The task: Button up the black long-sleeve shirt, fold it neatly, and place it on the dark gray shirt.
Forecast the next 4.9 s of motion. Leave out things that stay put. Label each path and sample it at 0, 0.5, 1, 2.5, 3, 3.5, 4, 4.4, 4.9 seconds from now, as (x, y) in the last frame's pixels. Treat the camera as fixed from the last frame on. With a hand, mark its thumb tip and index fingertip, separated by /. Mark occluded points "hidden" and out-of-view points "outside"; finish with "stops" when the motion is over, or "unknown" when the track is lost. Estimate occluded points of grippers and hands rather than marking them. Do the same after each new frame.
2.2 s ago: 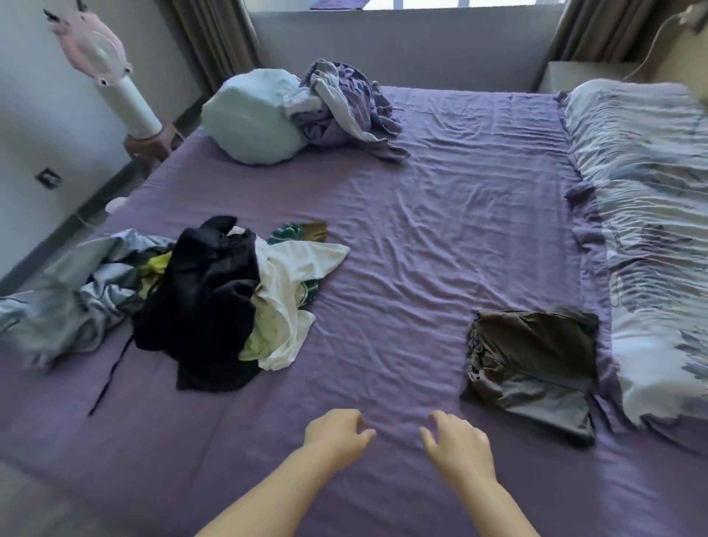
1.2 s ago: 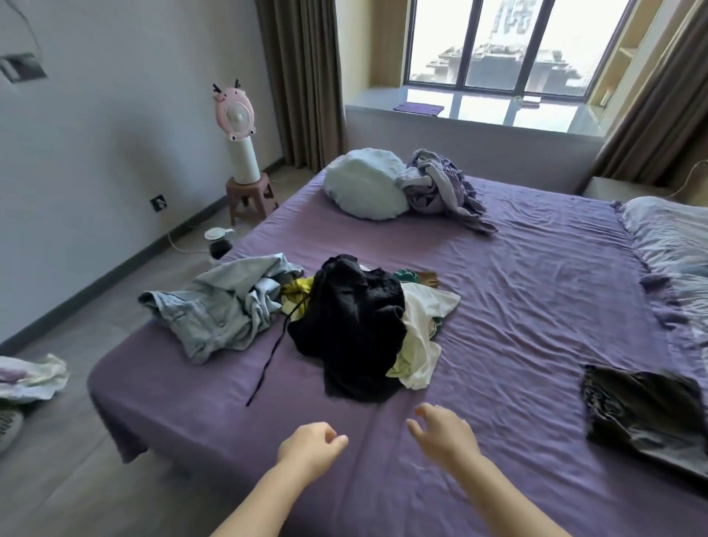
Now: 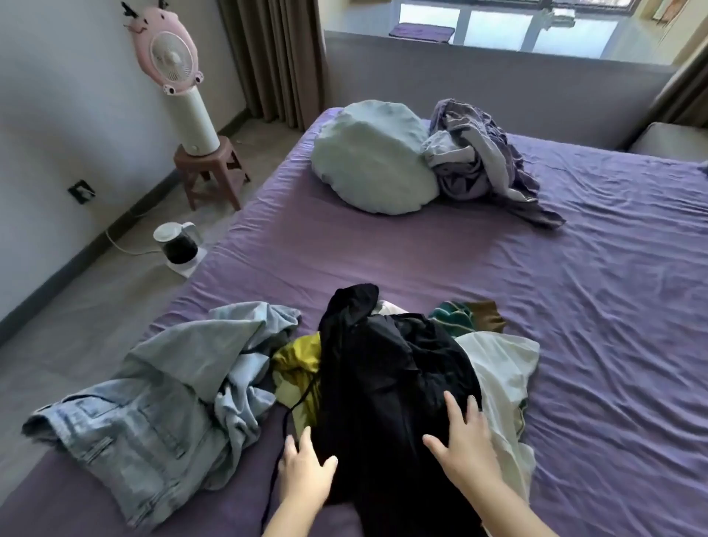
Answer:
black long-sleeve button-up shirt: (393, 393) (406, 404) (490, 457) outside outside outside hidden hidden hidden
left hand: (334, 450)/(304, 422) (344, 409)/(341, 410) (398, 410)/(400, 410) unknown
right hand: (426, 431)/(449, 390) (481, 384)/(479, 386) outside unknown

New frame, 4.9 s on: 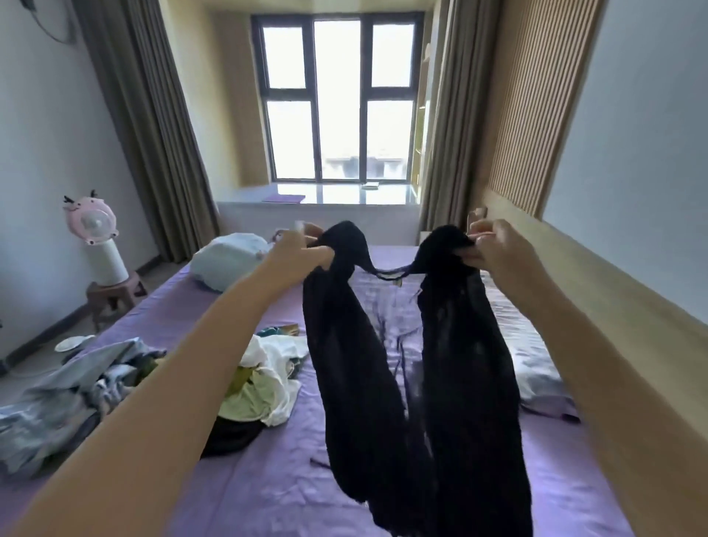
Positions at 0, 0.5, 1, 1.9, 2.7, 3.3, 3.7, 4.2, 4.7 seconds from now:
black long-sleeve button-up shirt: (431, 387) (408, 384) (397, 399) (376, 431) (331, 469) (343, 443) (350, 442) (355, 434) (353, 420)
left hand: (334, 260)/(327, 242) (345, 280)/(335, 282) (334, 311)/(346, 293) (320, 303)/(261, 303) (312, 407)/(303, 411) (323, 392)/(319, 390) (327, 394)/(322, 387) (340, 378)/(336, 375) (337, 370)/(339, 376)
right hand: (467, 241)/(464, 231) (462, 300)/(454, 296) (443, 309)/(441, 303) (437, 315)/(458, 325) (377, 414)/(381, 416) (386, 385)/(388, 387) (389, 397)/(391, 393) (377, 382)/(381, 383) (383, 375)/(383, 373)

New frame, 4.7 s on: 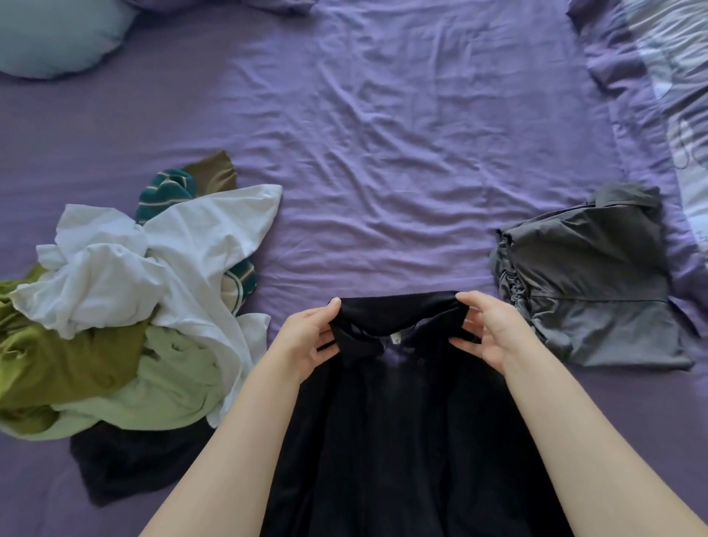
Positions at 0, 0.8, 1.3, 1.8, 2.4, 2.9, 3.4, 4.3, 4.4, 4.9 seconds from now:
black long-sleeve button-up shirt: (404, 448) (402, 434) (408, 424) (392, 430) (384, 416) (384, 421) (411, 447) (447, 446) (443, 440) (408, 425)
left hand: (343, 301)/(349, 309) (334, 303)/(328, 282) (411, 285)/(411, 279) (374, 265)/(375, 271) (339, 293)/(345, 301) (348, 286)/(343, 272) (387, 296)/(389, 287) (516, 328)/(519, 281) (516, 336)/(537, 289) (603, 401)/(614, 366)
right hand: (452, 300)/(456, 299) (449, 315)/(448, 301) (447, 322)/(456, 306) (413, 324)/(441, 321) (380, 272)/(381, 273) (438, 339)/(433, 321) (511, 396)/(527, 367) (659, 386)/(658, 372) (664, 420)/(667, 404) (681, 468)/(695, 467)

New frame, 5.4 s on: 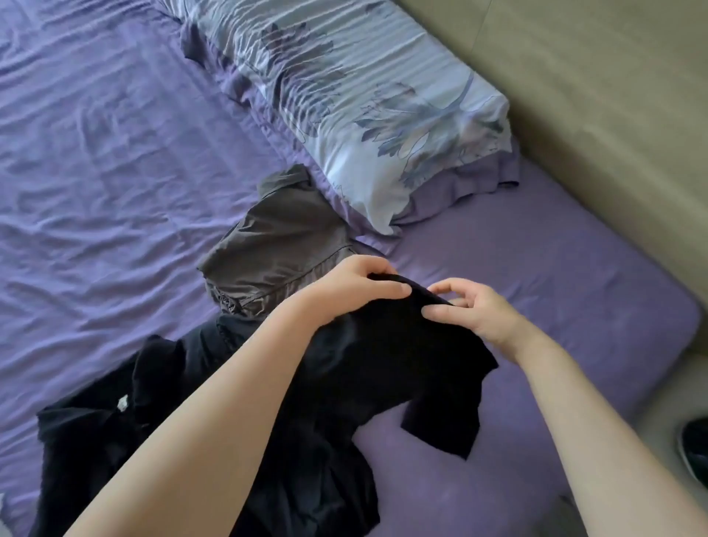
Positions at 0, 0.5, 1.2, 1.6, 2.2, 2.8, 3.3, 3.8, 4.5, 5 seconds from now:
black long-sleeve button-up shirt: (265, 454) (274, 411) (207, 464) (240, 489) (240, 489) (222, 494) (217, 498) (229, 477) (205, 503) (243, 471)
left hand: (410, 291)/(397, 295) (354, 244)/(349, 240) (315, 364)/(301, 320) (198, 480)/(190, 433) outside outside outside outside outside (8, 530)/outside
right hand: (421, 311)/(420, 300) (483, 274)/(478, 282) (376, 333)/(390, 297) (220, 478)/(207, 428) outside outside outside outside outside outside/(190, 532)

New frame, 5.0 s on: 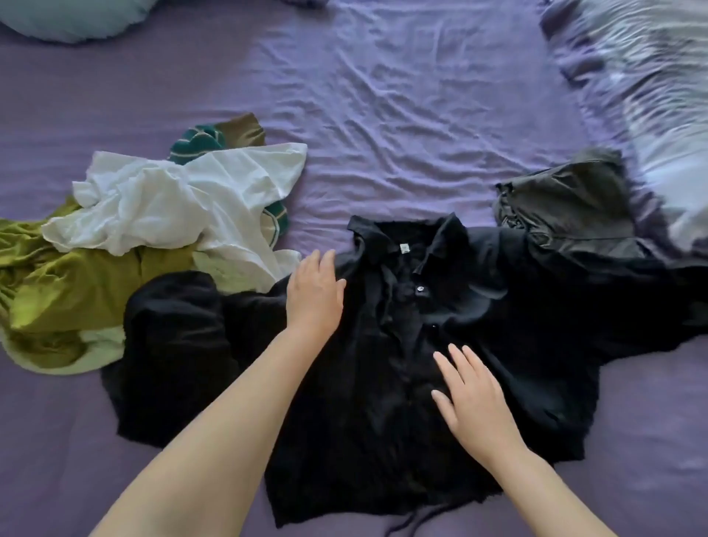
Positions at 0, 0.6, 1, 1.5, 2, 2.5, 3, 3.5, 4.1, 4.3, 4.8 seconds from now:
left hand: (340, 281)/(326, 252) (426, 396)/(405, 387) (425, 408)/(427, 386) (415, 317)/(419, 315) (392, 259)/(409, 242) (397, 264)/(400, 248) (410, 277)/(396, 267) (403, 271)/(412, 272) (392, 266)/(403, 263) (388, 258)/(395, 254) (387, 263)/(392, 260)
right hand: (437, 409)/(442, 367) (461, 442)/(476, 411) (486, 428)/(498, 395) (465, 409)/(459, 389) (448, 269)/(426, 253) (432, 268)/(428, 252) (418, 273)/(415, 267) stops

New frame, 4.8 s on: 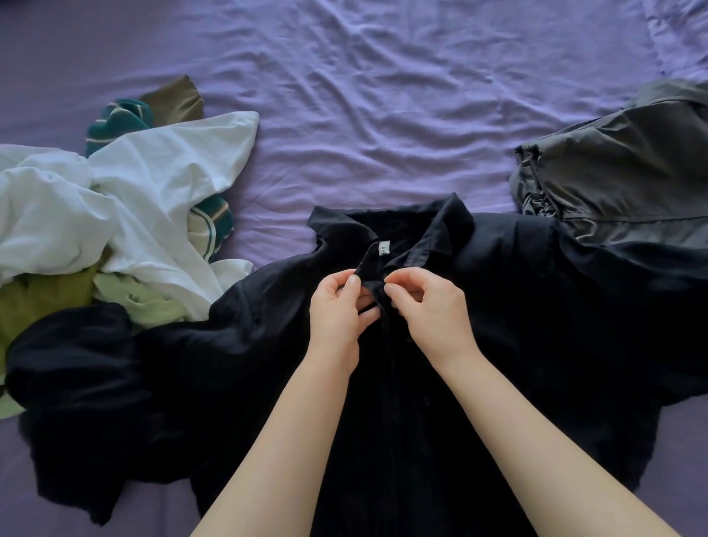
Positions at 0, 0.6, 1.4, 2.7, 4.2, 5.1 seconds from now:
black long-sleeve button-up shirt: (393, 387) (392, 386) (395, 386) (395, 386) (394, 387) (402, 399)
left hand: (352, 274)/(360, 269) (379, 301)/(378, 284) (373, 289)/(380, 277) (385, 284)/(384, 283) (374, 275)/(384, 271) (387, 329)/(384, 327)
right hand: (388, 284)/(382, 281) (394, 286)/(387, 278) (393, 284)/(388, 276) (397, 282)/(386, 278) (408, 271)/(410, 278) (407, 334)/(405, 331)

